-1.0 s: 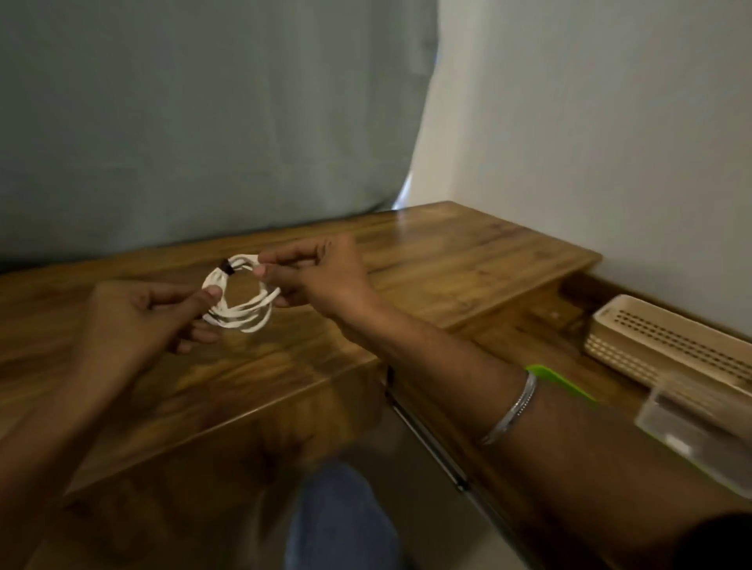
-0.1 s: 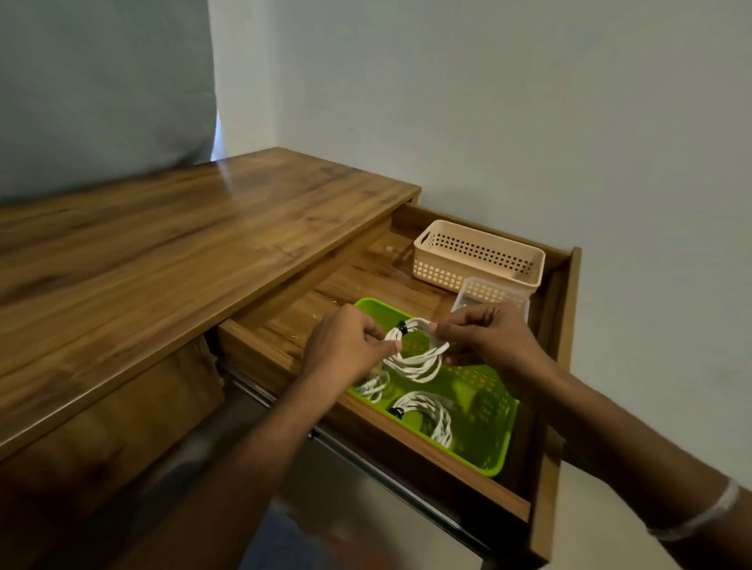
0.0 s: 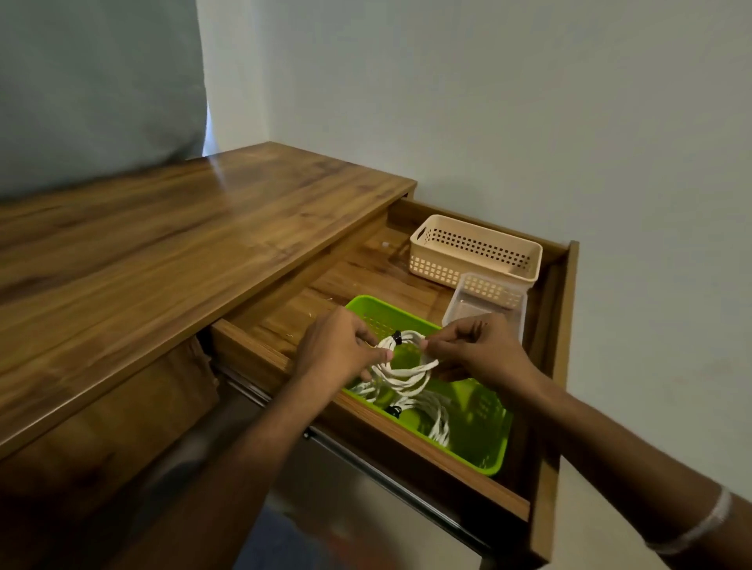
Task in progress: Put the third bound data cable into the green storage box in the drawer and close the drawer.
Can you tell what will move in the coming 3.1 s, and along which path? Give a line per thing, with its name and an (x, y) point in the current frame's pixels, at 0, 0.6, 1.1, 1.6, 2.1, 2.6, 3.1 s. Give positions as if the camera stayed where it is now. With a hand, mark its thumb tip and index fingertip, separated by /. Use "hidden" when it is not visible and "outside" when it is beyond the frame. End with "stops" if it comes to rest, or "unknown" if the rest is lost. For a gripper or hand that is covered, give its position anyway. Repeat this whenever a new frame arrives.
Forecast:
coiled white data cable: (403, 362) (401, 362) (433, 367) (433, 367) (433, 367) hidden hidden
wooden desk drawer: (417, 335) (417, 335) (417, 335) (413, 336) (377, 321) (352, 299) (332, 280)
left hand: (396, 354)/(377, 344) (386, 360)/(380, 350) (453, 343)/(456, 332) (528, 446)/(560, 441) (442, 382)/(472, 370) (348, 324)/(292, 249) (282, 292)/(265, 269)
right hand: (428, 348)/(428, 352) (424, 359)/(419, 358) (568, 309)/(558, 300) (564, 346)/(541, 330) (478, 323)/(461, 295) (399, 289)/(396, 265) (344, 269)/(345, 252)

